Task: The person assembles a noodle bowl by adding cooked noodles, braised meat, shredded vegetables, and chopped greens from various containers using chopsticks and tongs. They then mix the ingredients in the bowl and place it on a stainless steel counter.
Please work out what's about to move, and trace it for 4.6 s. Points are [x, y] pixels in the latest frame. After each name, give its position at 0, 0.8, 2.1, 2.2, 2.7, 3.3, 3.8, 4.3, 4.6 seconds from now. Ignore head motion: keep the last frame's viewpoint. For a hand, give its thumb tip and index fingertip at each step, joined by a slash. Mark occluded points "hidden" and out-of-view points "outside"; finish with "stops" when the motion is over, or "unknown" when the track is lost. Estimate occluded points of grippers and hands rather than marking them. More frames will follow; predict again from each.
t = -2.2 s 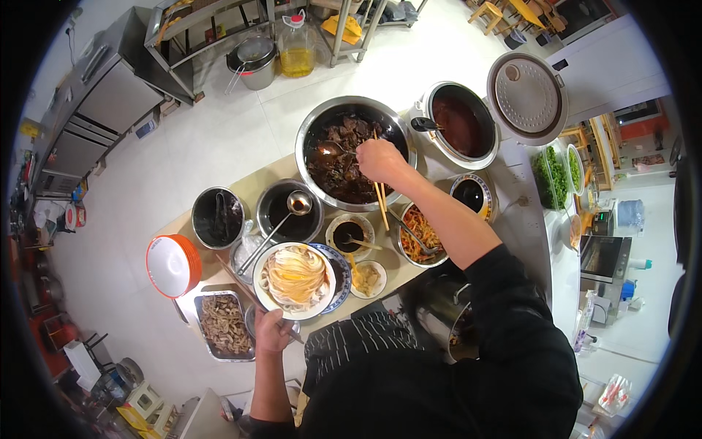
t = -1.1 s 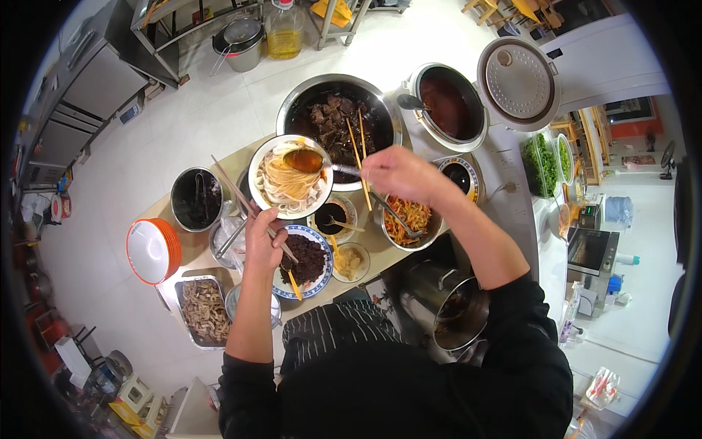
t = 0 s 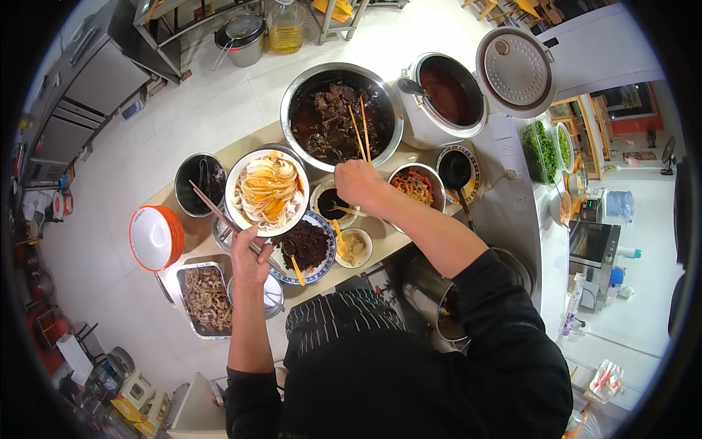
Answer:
white bowl of noodles: [267, 192] [277, 198] [290, 195] [290, 196] [287, 198] [288, 200] [288, 201] [287, 200] [291, 196]
pair of dark brown chopsticks: [237, 229] [245, 229] [254, 223] stops
pair of long yellow chopsticks: [362, 137] [371, 140] [397, 122] [395, 127] [411, 117] [398, 118] [397, 115] [406, 122] [407, 123]
left hand: [252, 229]/[249, 216] [260, 230]/[261, 222] [271, 228]/[272, 216] [272, 229]/[273, 216] [270, 230]/[270, 217] [271, 233]/[271, 220] [270, 233]/[270, 218] [270, 234]/[269, 221] [273, 228]/[272, 215]
right hand: [345, 181]/[346, 183] [377, 168]/[364, 154] [374, 119]/[379, 123] [368, 124]/[373, 130] [389, 114]/[395, 118] [390, 111]/[386, 117] [398, 107]/[395, 114] [413, 118]/[408, 125] [419, 119]/[414, 121]

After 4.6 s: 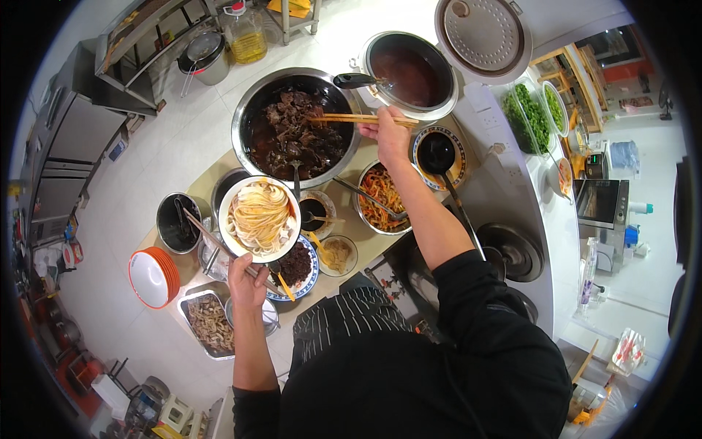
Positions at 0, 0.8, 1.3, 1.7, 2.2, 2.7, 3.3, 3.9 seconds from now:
white bowl of noodles: [260, 218] [263, 215] [265, 203] [260, 216] [254, 252] [278, 269] [300, 272] [330, 276]
pair of dark brown chopsticks: [230, 255] [235, 253] [238, 243] [235, 254] [228, 290] [243, 295] [260, 293] [294, 304]
pair of long yellow chopsticks: [362, 119] [368, 120] [349, 146] [368, 137] [347, 148] [312, 154] stops
long steel serving spoon: [371, 199] [371, 199] [371, 199] [371, 199] [371, 199] [377, 200] [436, 217] [437, 215]
left hand: [247, 255]/[246, 241] [250, 252]/[250, 241] [251, 240]/[251, 227] [247, 253]/[246, 239] [243, 290]/[242, 271] [259, 302]/[260, 282] [276, 300]/[276, 280] [308, 304]/[310, 282]
right hand: [380, 109]/[376, 111] [389, 112]/[388, 110] [390, 126]/[388, 129] [391, 119]/[383, 134] [376, 158]/[369, 149] [350, 191]/[356, 184] [431, 216]/[430, 218] [423, 214]/[425, 216]

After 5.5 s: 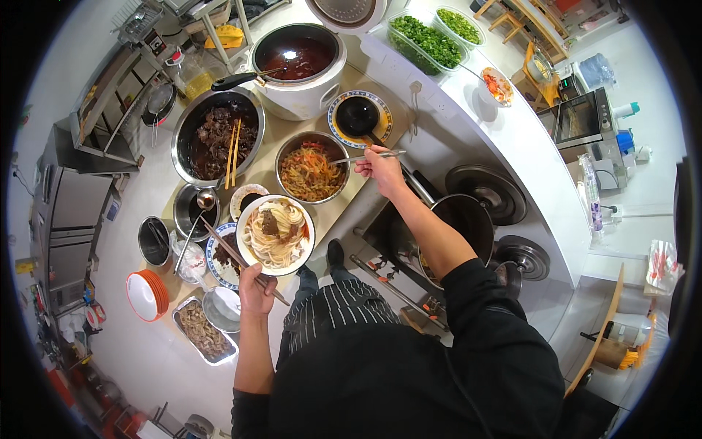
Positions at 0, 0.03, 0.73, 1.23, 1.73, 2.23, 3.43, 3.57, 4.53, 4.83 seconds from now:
white bowl of noodles: [275, 235] [275, 235] [285, 207] [290, 194] [270, 199] [292, 193] [403, 90] [414, 76] [426, 56] [423, 51]
pair of dark brown chopsticks: [246, 267] [246, 267] [253, 239] [259, 230] [240, 233] [254, 221] [358, 100] [370, 83] [384, 66] [382, 65]
long steel serving spoon: [362, 158] [362, 158] [367, 143] [334, 227] [337, 174] [344, 198] stops
small metal garnish spoon: hidden hidden hidden hidden hidden hidden [485, 39] [499, 31] [479, 36] [486, 31]
left hand: [255, 264]/[259, 252] [255, 263]/[260, 252] [269, 237]/[266, 228] [273, 224]/[269, 219] [252, 230]/[257, 221] [266, 224]/[274, 211] [371, 100]/[377, 103] [383, 85]/[387, 86] [403, 61]/[402, 63] [401, 56]/[400, 59]
right hand: [366, 149]/[364, 153] [365, 150]/[363, 154] [395, 132]/[391, 140] [351, 242]/[354, 244] [336, 189]/[331, 187] [376, 169]/[377, 169] [504, 49]/[497, 57] [516, 38]/[507, 44] [498, 45]/[494, 44] [508, 42]/[503, 42]

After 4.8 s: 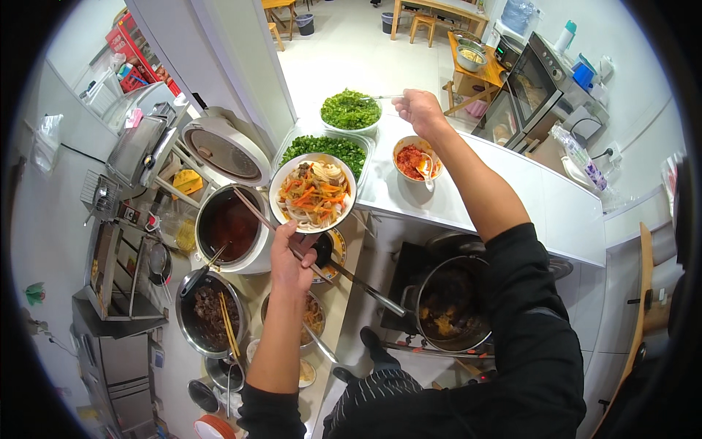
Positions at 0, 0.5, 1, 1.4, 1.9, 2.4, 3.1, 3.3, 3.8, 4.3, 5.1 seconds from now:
white bowl of noodles: [313, 193] [305, 192] [302, 209] [324, 253] [355, 266] [366, 265] [377, 249] [379, 237] [379, 218] [372, 222] [378, 362]
pair of dark brown chopsticks: [282, 238] [278, 238] [269, 252] [286, 290] [312, 298] [325, 301] [335, 287] [336, 276] [331, 251] [326, 256] [324, 374]
small metal garnish spoon: [375, 98] [346, 173] [360, 143] [366, 129] [366, 129] [366, 129] [366, 129] [366, 129] [366, 129] [366, 129] hidden
white chili spoon: [426, 172] [426, 171] [427, 171] [428, 170] [439, 158] [431, 161] [422, 162] [423, 159] [400, 180] [420, 153] hidden
left hand: [291, 221]/[298, 215] [287, 224]/[295, 213] [278, 244]/[286, 230] [294, 286]/[302, 277] [320, 293]/[328, 284] [332, 293]/[338, 281] [341, 278]/[349, 266] [345, 267]/[353, 256] [349, 246]/[349, 235] [341, 250]/[344, 239] [329, 377]/[337, 361]
right hand: [405, 92]/[399, 96] [375, 174]/[372, 179] [370, 124]/[367, 124] [417, 170]/[430, 159] [445, 163]/[447, 166] [446, 157]/[446, 158] [443, 158]/[440, 161] [446, 152]/[446, 160] [441, 226]/[454, 229] [462, 164]/[459, 176] [509, 265]/[510, 272]

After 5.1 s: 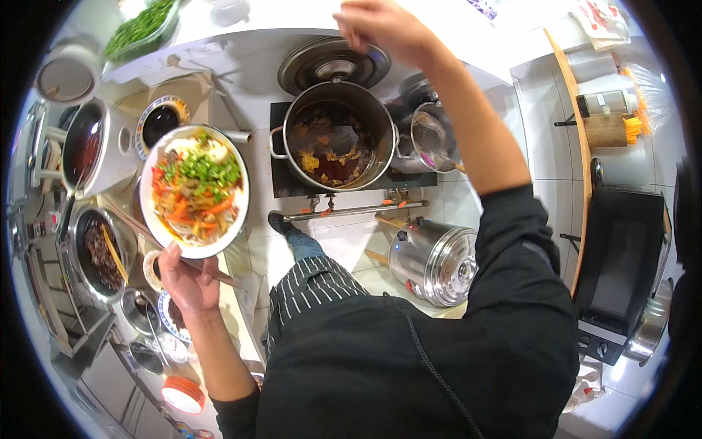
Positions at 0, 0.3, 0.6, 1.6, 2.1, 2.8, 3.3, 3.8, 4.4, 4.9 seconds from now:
white bowl of noodles: [195, 191] [224, 365] outside [231, 416] [226, 408] [226, 406] [226, 406] hidden hidden hidden
pair of dark brown chopsticks: [167, 244] [211, 365] [258, 434] [239, 414] [234, 407] [307, 414] [414, 348] hidden hidden hidden
left hand: [170, 245]/[178, 224] [233, 369]/[221, 345] [266, 432]/[252, 420] [242, 411]/[237, 406] [235, 404]/[234, 399] [288, 411]/[302, 400] [385, 332]/[388, 333] [391, 226]/[387, 220] [399, 205]/[399, 204] [400, 204]/[402, 202]
right hand: [333, 20]/[345, 36] [291, 294]/[298, 297] [284, 384]/[291, 383] [275, 348]/[274, 349] [276, 353]/[276, 355] [325, 419]/[324, 415] [417, 340]/[409, 343] [408, 352]/[406, 353] [415, 402]/[424, 405] [419, 408]/[434, 411]

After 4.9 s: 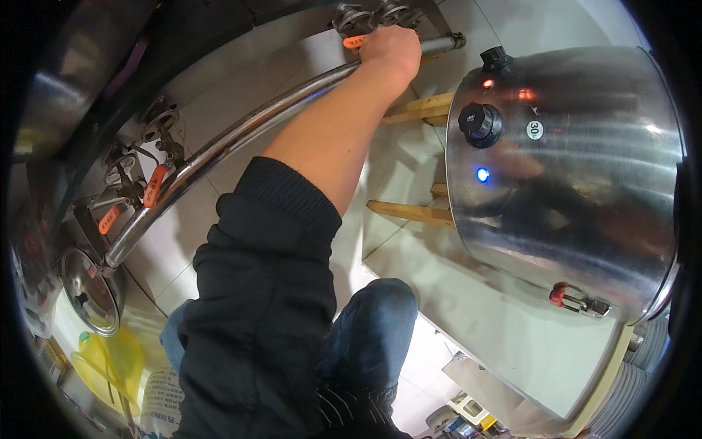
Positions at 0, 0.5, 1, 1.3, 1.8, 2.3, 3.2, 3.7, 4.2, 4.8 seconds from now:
orange gas valve lever: [401, 38] [402, 37] [402, 37] [402, 37] [403, 38] [404, 39] [404, 38] [409, 36] [421, 27] hidden
left hand: [400, 53]/[401, 52] [400, 51]/[400, 51] [400, 54]/[402, 51] [398, 55]/[401, 52] [401, 54]/[402, 51] [400, 52]/[401, 50] [401, 51]/[402, 49] [397, 58]/[391, 56] [357, 205]/[335, 202] outside
right hand: [554, 434]/[575, 429] [549, 434]/[570, 427] [552, 433]/[570, 429] [564, 430]/[573, 430] [557, 435]/[573, 432] [557, 436]/[571, 432] [554, 438]/[568, 433] [549, 436]/[562, 431] [551, 390]/[547, 386] outside/[524, 436]

